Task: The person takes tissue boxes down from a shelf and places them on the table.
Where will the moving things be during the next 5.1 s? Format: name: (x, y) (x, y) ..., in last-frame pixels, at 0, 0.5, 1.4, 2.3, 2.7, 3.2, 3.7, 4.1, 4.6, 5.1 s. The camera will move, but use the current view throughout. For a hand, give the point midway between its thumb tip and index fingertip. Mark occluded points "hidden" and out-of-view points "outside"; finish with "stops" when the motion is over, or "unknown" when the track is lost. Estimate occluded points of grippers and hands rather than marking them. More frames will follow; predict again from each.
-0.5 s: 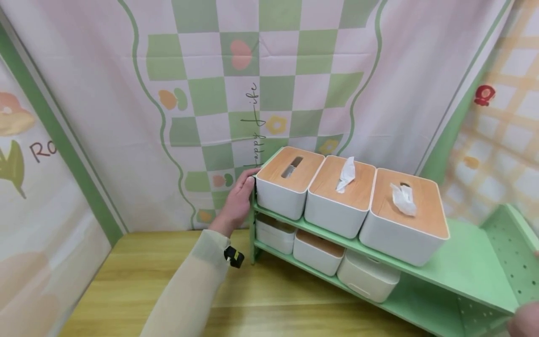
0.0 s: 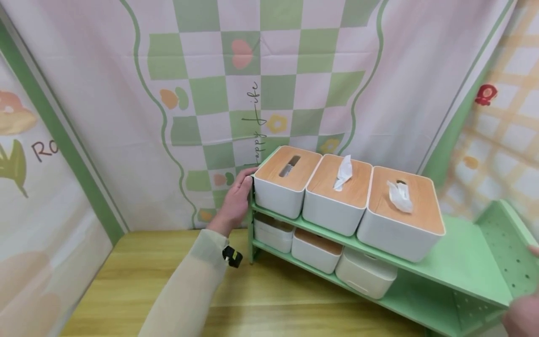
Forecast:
green two-tier shelf: (379, 256) (376, 255) (365, 248) (355, 243) (349, 240) (336, 235) (330, 233) (324, 231) (318, 227) (317, 227)
left hand: (267, 172) (263, 172) (254, 172) (246, 174) (243, 175) (234, 176) (230, 177) (225, 178) (221, 178) (220, 178)

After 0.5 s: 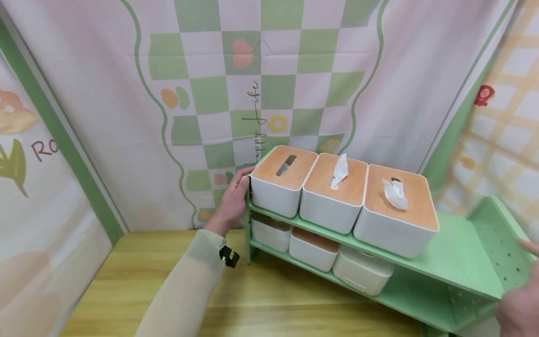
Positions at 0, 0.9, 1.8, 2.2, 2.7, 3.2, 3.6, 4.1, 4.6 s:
green two-tier shelf: (375, 253) (364, 246) (354, 241) (348, 238) (335, 233) (329, 231) (324, 229) (318, 226) (316, 225)
left hand: (264, 171) (255, 171) (247, 173) (243, 174) (235, 175) (230, 177) (226, 177) (222, 177) (221, 177)
right hand: outside (522, 236) (507, 222) (497, 216) (481, 208) (472, 204) (463, 202) (456, 197) (456, 197)

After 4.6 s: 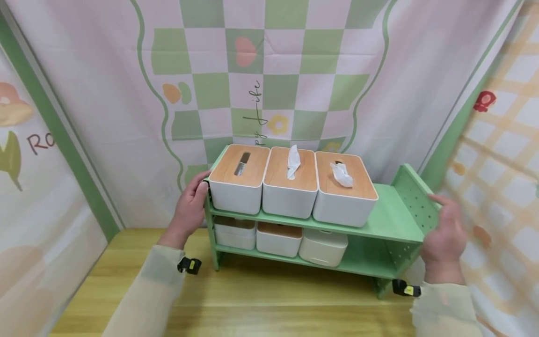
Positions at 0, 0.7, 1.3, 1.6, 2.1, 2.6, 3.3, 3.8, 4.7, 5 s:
green two-tier shelf: (315, 225) (312, 223) (307, 222) (300, 220) stops
left hand: (220, 175) (217, 175) (214, 175) (208, 176) stops
right hand: (453, 199) (447, 196) (442, 193) (433, 190) stops

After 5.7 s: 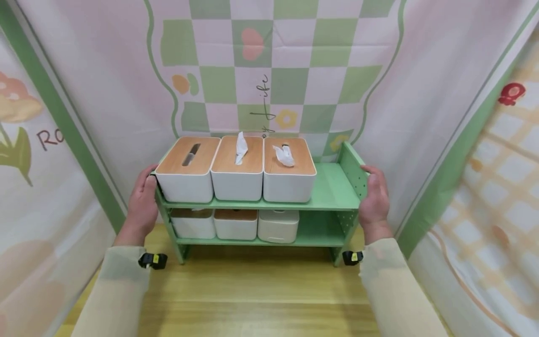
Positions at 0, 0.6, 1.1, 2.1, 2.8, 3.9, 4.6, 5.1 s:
white tissue box with wooden lid: (288, 168) (288, 168) (288, 168) (288, 168) (288, 168) (295, 174) (299, 176) (301, 176)
left hand: (165, 168) (162, 166) (171, 158) (171, 161) stops
right hand: (380, 168) (380, 168) (380, 168) (387, 169) (315, 168) (311, 177) (318, 178) (345, 175)

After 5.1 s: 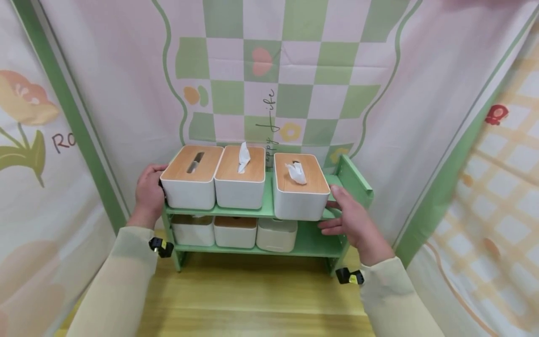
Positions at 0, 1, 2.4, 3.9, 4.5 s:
white tissue box with wooden lid: (300, 185) (304, 189) (309, 193) (312, 204) (313, 216)
right hand: (342, 185) (346, 194) (345, 192) (346, 205) (348, 220)

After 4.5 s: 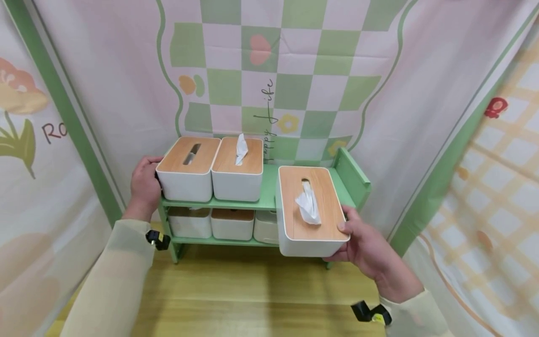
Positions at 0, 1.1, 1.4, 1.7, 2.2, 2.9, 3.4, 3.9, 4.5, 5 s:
white tissue box with wooden lid: (311, 210) (319, 249) (321, 252) (325, 256) (330, 264) (337, 283) (343, 291) (346, 295) stops
right hand: (346, 213) (354, 257) (356, 260) (359, 261) (363, 268) (371, 287) (377, 296) (379, 300) (377, 307) (378, 290)

